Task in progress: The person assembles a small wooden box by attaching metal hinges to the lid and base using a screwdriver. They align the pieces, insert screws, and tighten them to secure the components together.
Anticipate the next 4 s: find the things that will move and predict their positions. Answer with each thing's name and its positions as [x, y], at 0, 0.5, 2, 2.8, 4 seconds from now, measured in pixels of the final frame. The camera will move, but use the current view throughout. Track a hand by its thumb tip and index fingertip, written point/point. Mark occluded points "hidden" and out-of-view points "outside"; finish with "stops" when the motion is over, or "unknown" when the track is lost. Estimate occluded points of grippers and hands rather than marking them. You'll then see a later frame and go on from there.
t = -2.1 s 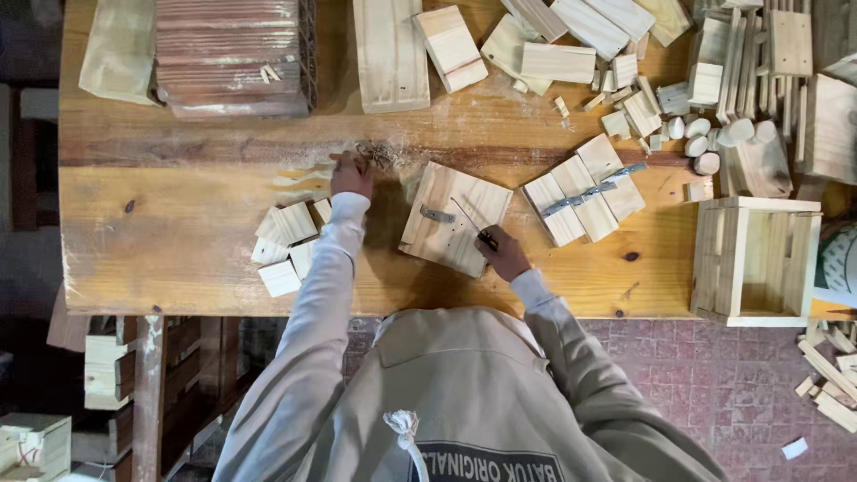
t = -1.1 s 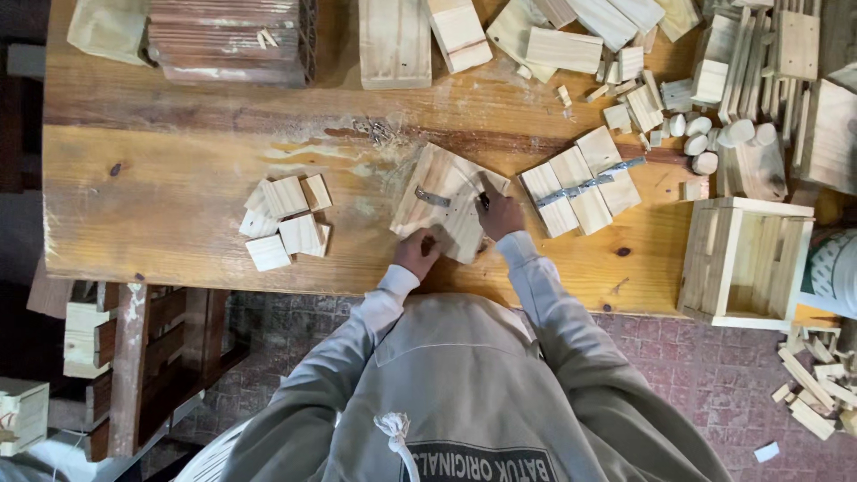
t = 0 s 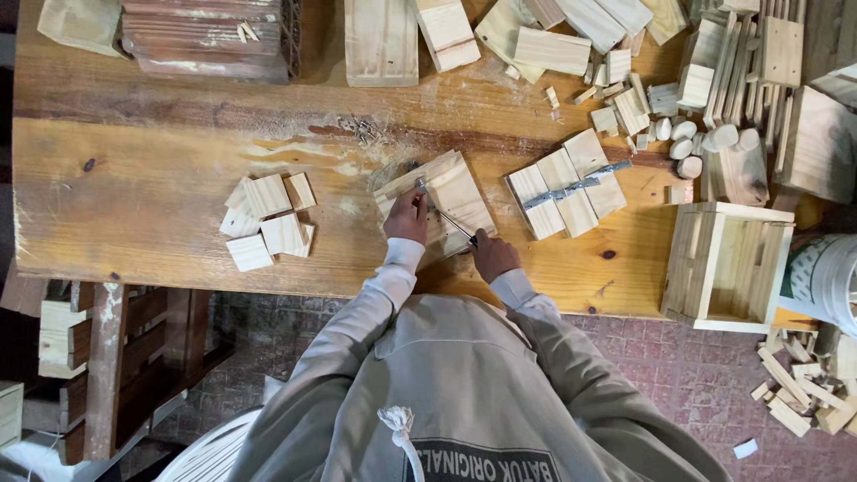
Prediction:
screwdriver with black and yellow handle: [465, 233] [470, 217] [461, 211] [457, 197] [436, 186]
right hand: [472, 248]/[482, 245] [472, 230]/[485, 229] [470, 218]/[480, 216] [466, 205]/[477, 204] [441, 181]/[437, 177]

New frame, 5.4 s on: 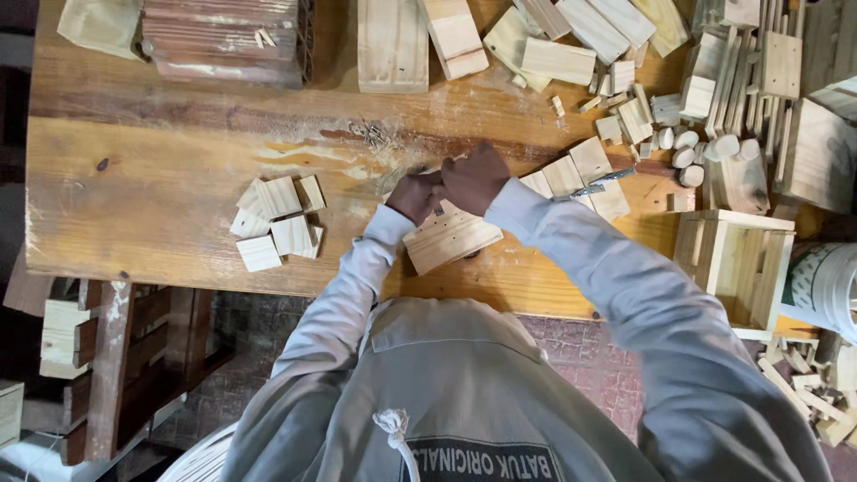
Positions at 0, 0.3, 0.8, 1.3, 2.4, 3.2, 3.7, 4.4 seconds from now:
left hand: [446, 187]/[445, 189] [444, 196]/[446, 186] [451, 196]/[445, 195] [447, 187]/[447, 185] [451, 191]/[450, 187] [440, 199]/[431, 189] [441, 192]/[430, 199] [448, 199]/[447, 190]
right hand: [441, 190]/[455, 184] [451, 194]/[457, 184] [453, 190]/[456, 178] [455, 184]/[453, 169] [460, 183]/[459, 171] [432, 196]/[443, 185] [440, 189]/[441, 174] [449, 188]/[459, 186]

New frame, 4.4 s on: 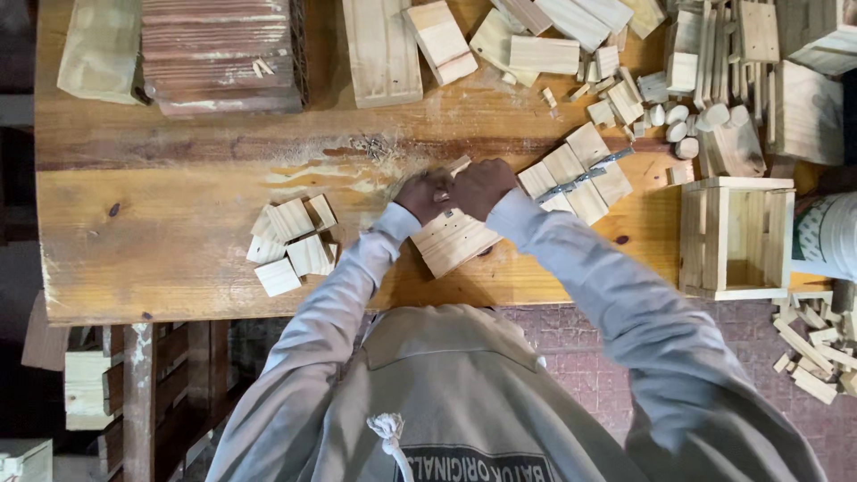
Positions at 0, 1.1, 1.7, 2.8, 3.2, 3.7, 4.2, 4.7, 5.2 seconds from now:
screwdriver with black and yellow handle: hidden hidden hidden hidden [451, 193] hidden hidden hidden [471, 198]
left hand: [458, 199]/[456, 191] [458, 194]/[454, 189] [447, 193]/[439, 206] [456, 194]/[460, 193] [435, 192]/[431, 162] [433, 191]/[435, 170] [429, 195]/[430, 175] [430, 194]/[431, 177] [425, 190]/[422, 170]
right hand: [460, 188]/[468, 186] [463, 187]/[464, 171] [453, 200]/[452, 189] [461, 197]/[459, 193] [471, 196]/[480, 204] [444, 178]/[446, 185] [465, 193]/[471, 201] [454, 191]/[456, 187] [467, 200]/[489, 205]

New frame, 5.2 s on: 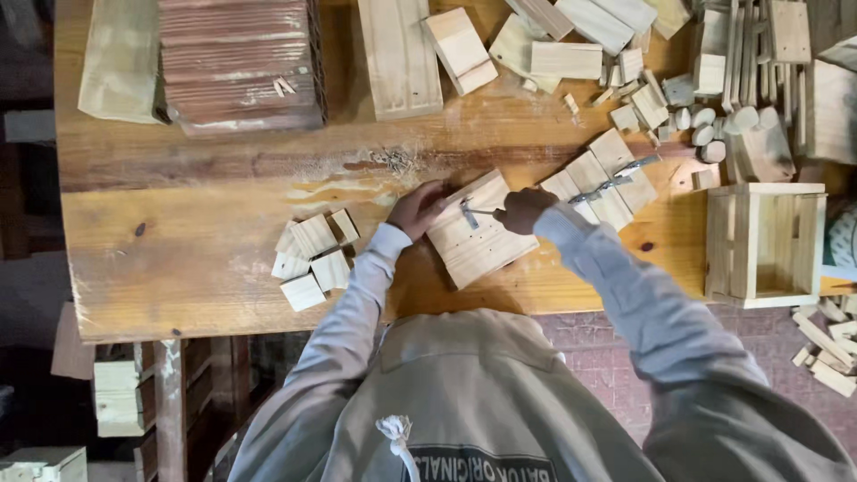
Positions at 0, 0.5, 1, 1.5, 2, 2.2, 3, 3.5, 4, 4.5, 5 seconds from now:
screwdriver with black and yellow handle: [495, 213] [526, 224] [530, 221] [543, 219] [545, 222] [542, 221] [536, 219] stops
square wooden panel with attached side and metal bracket: [477, 229] [476, 228] [473, 211] stops
small wooden side board with metal bracket: [565, 194] [565, 194] [565, 194] [565, 194] [565, 194] [565, 194] [569, 203] [569, 202] [531, 212] [502, 256] [495, 262]
left hand: [449, 207]/[444, 185] [437, 238]/[415, 217] [443, 219]/[414, 193] [478, 219]/[467, 192] [486, 225]/[478, 194] [449, 206]/[446, 194] [507, 227]/[506, 235] [538, 222]/[535, 227] [526, 203]/[517, 218] [514, 239]/[500, 241] [458, 219]/[457, 221]
right hand: [492, 216]/[512, 219] [536, 235]/[545, 232] [517, 226]/[525, 216] [537, 231]/[543, 234] [541, 233]/[553, 225] [539, 232]/[552, 226] [564, 238]/[596, 213] [559, 234]/[598, 218] [554, 240]/[566, 224] [534, 244]/[543, 242] [505, 265]/[507, 255]

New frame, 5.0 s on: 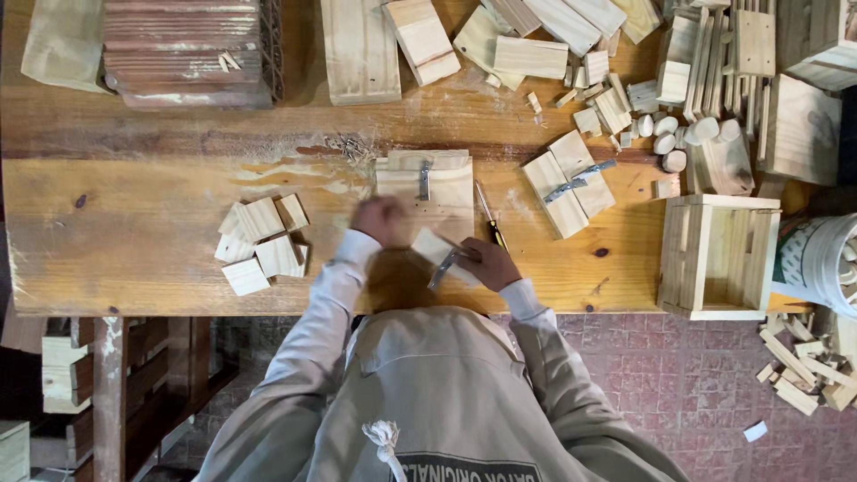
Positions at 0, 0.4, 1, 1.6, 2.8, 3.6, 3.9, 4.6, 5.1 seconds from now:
square wooden panel with attached side and metal bracket: [424, 198] [426, 197] [414, 198] [405, 198] [407, 202] stops
small wooden side board with metal bracket: [447, 257] [494, 230] [464, 178] [462, 195] [408, 158] [414, 154] stops
left hand: [410, 211]/[410, 213] [388, 189]/[375, 151] [378, 244]/[364, 236] [369, 232]/[368, 189] [367, 184]/[359, 163] [374, 167]/[373, 139] [328, 147]/[326, 139] [341, 156]/[335, 158] [335, 169]/[333, 160]
right hand: [454, 260]/[459, 250] [491, 234]/[499, 237] [463, 182]/[476, 166] [461, 196]/[469, 180] [418, 167]/[415, 152] [424, 199]/[413, 192] [433, 209]/[416, 191] [434, 205]/[413, 190] [443, 207]/[427, 191]

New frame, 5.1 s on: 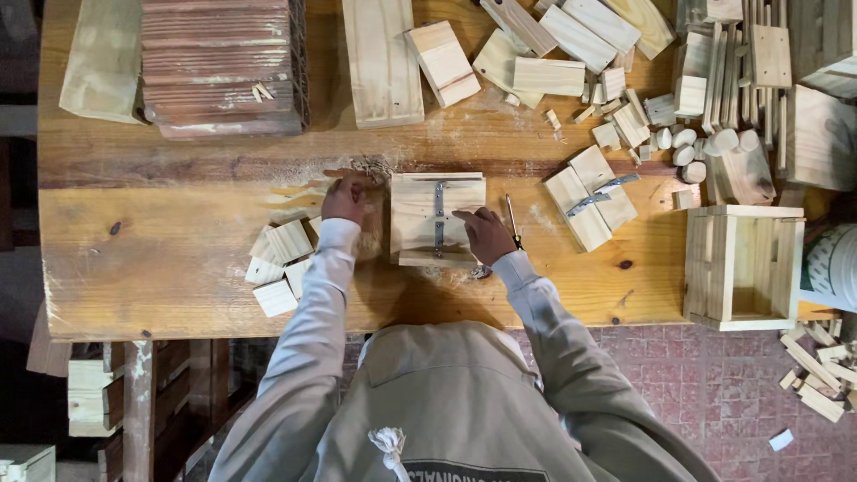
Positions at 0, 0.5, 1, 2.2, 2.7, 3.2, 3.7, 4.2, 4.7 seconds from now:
screwdriver with black and yellow handle: [514, 232] [514, 232] [514, 232] [514, 232] [514, 232] [514, 232] [517, 232] [502, 205] [460, 203]
left hand: [364, 193]/[361, 185] [390, 199]/[389, 181] [387, 190]/[384, 185] [441, 204]/[437, 204] [436, 207]/[443, 202] [442, 210]/[444, 206] stops
right hand: [470, 227]/[454, 213] [471, 228]/[462, 219] [473, 225]/[464, 219] [468, 235]/[442, 213] [471, 236]/[443, 213] [473, 238]/[447, 216] [508, 246]/[528, 246] [508, 209]/[511, 198] [466, 204]/[467, 200]

